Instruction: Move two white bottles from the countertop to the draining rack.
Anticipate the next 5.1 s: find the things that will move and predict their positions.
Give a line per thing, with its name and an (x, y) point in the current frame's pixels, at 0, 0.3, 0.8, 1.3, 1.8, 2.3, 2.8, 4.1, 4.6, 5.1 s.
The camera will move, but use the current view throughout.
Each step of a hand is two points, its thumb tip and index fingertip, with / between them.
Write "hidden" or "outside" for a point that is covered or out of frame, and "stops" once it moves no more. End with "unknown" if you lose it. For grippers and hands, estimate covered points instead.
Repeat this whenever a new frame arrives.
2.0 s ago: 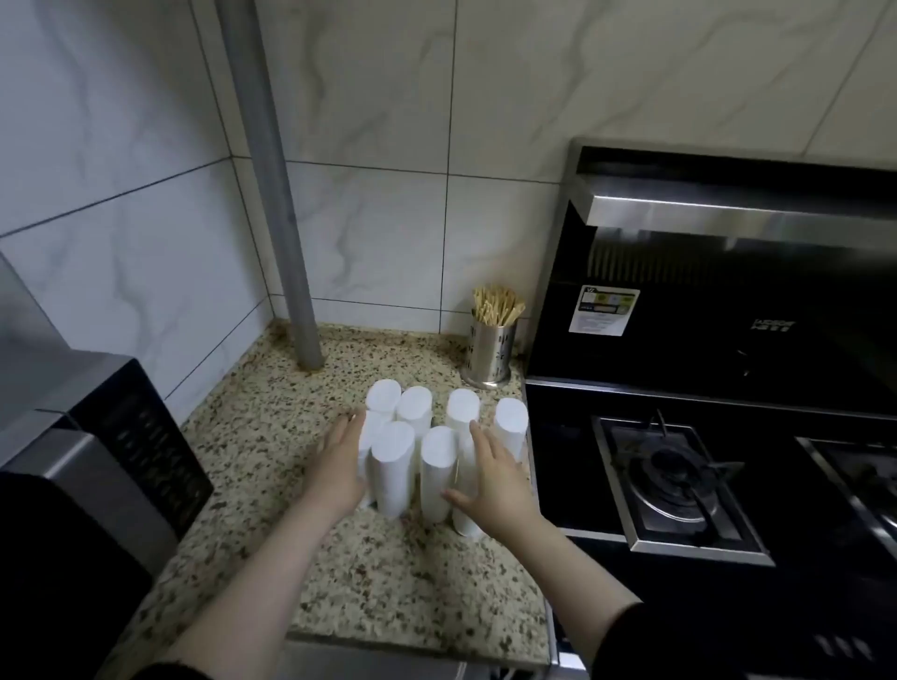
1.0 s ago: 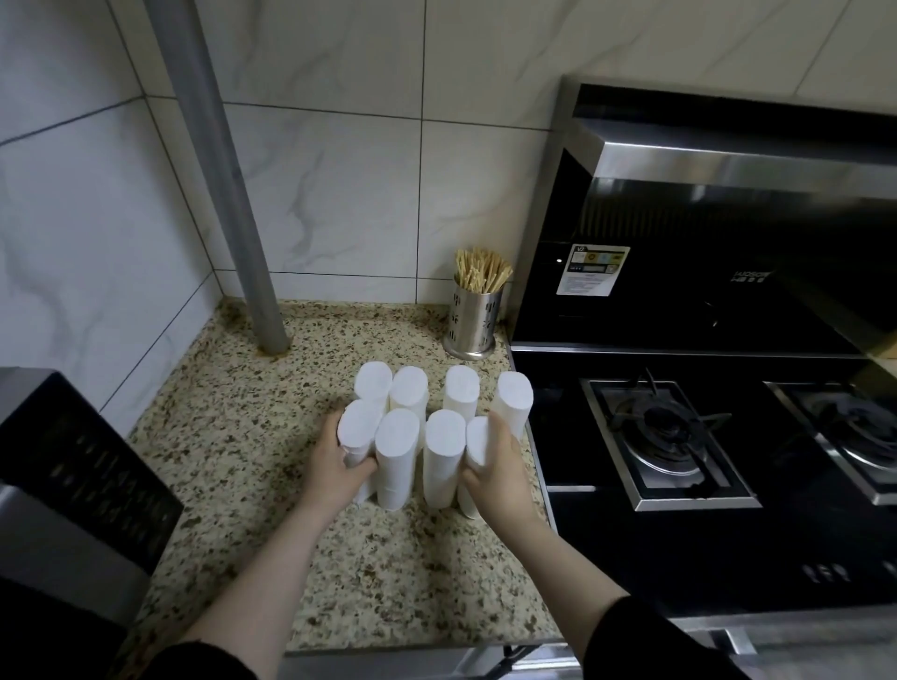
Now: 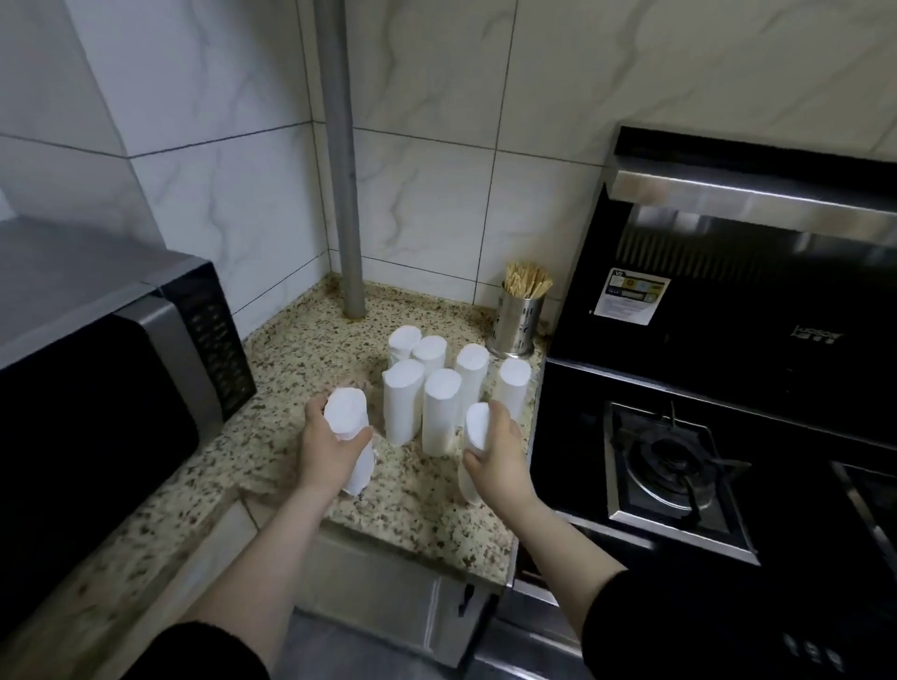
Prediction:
white bottle: (352, 435) (324, 502) (83, 669) outside hidden hidden hidden hidden hidden hidden
white bottle: (474, 447) (439, 483) (209, 594) outside hidden hidden hidden hidden hidden hidden
left hand: (369, 428)/(328, 401) (345, 492)/(293, 470) (94, 661)/outside unknown
right hand: (468, 447)/(480, 402) (432, 485)/(441, 429) (199, 600)/(201, 516) outside unknown

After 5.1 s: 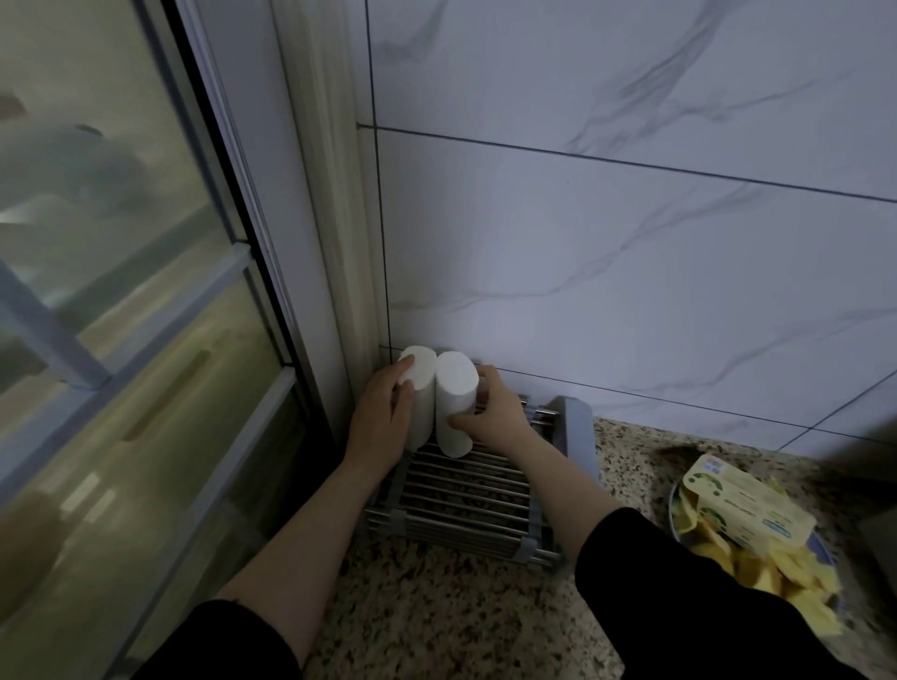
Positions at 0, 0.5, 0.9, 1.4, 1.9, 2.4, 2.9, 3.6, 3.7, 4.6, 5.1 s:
white bottle: (419, 395) (420, 394) (426, 393) (422, 391) (409, 380) stops
left hand: (406, 382)/(410, 359) (408, 380)/(411, 356) (412, 384)/(420, 360) (411, 380)/(412, 353) (466, 371)/(460, 345) (873, 651)/(853, 617) outside unknown
right hand: (450, 421)/(468, 371) (439, 424)/(463, 369) (445, 421)/(471, 366) (437, 427)/(469, 369) (511, 467)/(549, 397) outside outside unknown

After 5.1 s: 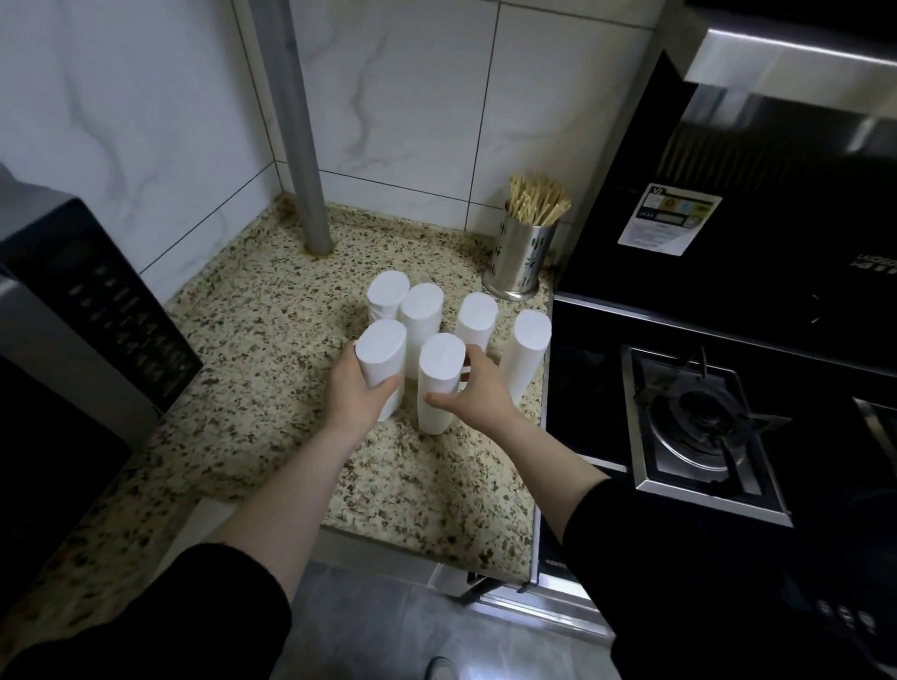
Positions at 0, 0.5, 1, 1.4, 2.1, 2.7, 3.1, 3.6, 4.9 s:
white bottle: (383, 366) (266, 391) outside outside hidden hidden hidden hidden hidden
white bottle: (439, 381) (353, 383) (92, 592) outside hidden hidden hidden hidden hidden
left hand: (396, 375)/(365, 342) (285, 397)/(228, 372) outside outside unknown
right hand: (421, 396)/(452, 352) (334, 409)/(354, 343) outside/(29, 565) outside unknown

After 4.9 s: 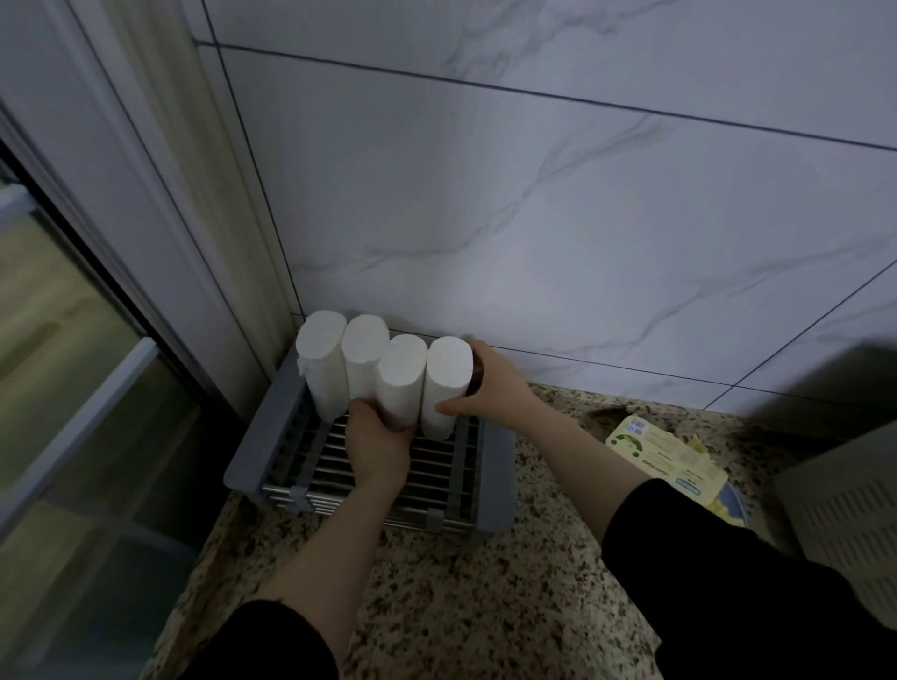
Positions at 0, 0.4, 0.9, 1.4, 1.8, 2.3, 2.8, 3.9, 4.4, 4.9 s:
left hand: (416, 423)/(387, 414) (415, 413)/(390, 409) (409, 420)/(396, 419) (406, 437)/(398, 444) (450, 436)/(446, 433) (653, 573)/(660, 629) outside unknown
right hand: (436, 405)/(452, 347) (433, 401)/(451, 344) (431, 397)/(448, 339) (440, 416)/(474, 338) (481, 436)/(520, 373) (707, 641)/(717, 588) outside unknown

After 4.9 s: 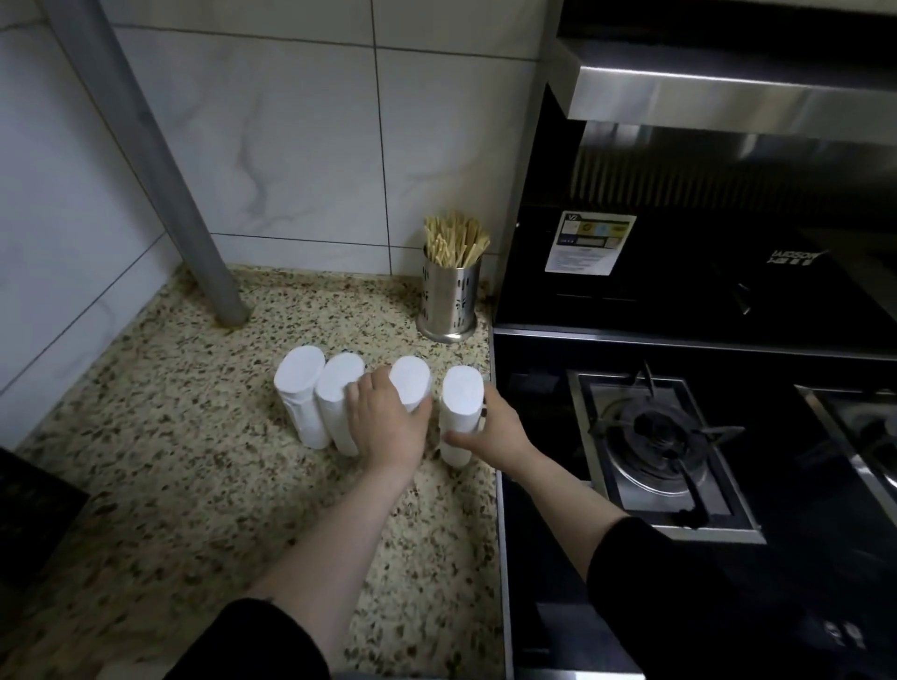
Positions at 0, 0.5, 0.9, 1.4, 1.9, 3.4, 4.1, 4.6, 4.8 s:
white bottle: (411, 397) (376, 413) (139, 638) hidden hidden hidden hidden hidden hidden
white bottle: (460, 414) (456, 408) (258, 577) hidden hidden hidden hidden hidden hidden
left hand: (426, 393)/(390, 375) (385, 413)/(341, 388) outside unknown
right hand: (443, 434)/(468, 381) (434, 431)/(467, 368) (209, 667)/(251, 509) unknown

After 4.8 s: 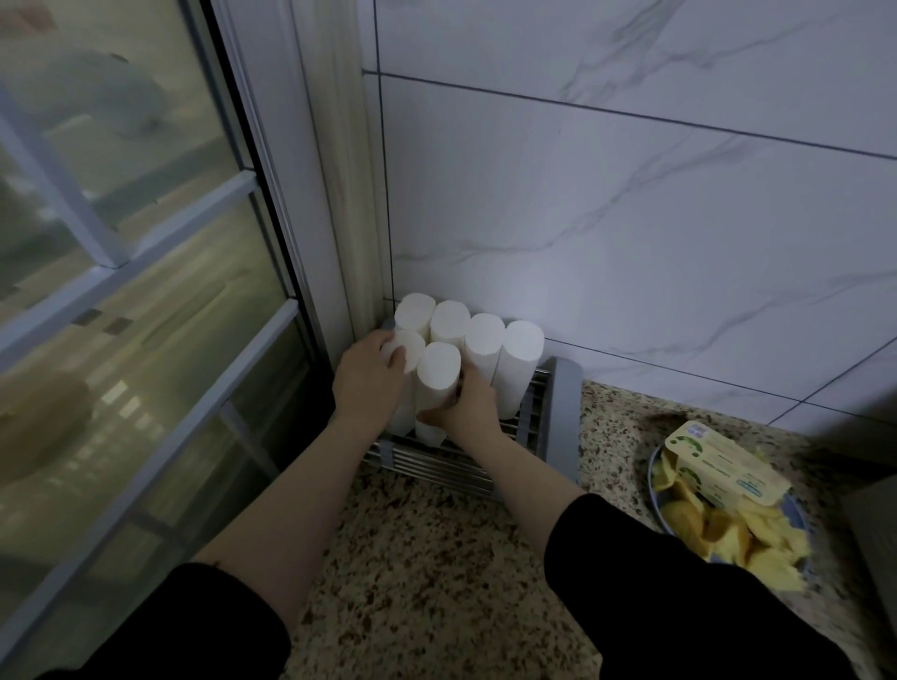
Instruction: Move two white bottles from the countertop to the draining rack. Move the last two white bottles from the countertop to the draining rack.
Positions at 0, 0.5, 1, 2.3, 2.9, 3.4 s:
white bottle: (405, 379) (404, 386) (417, 409) hidden hidden hidden
left hand: (398, 345)/(390, 331) (409, 332)/(392, 318) (619, 378)/(598, 357) unknown
right hand: (420, 413)/(444, 369) (431, 431)/(467, 386) (592, 505)/(628, 463) unknown

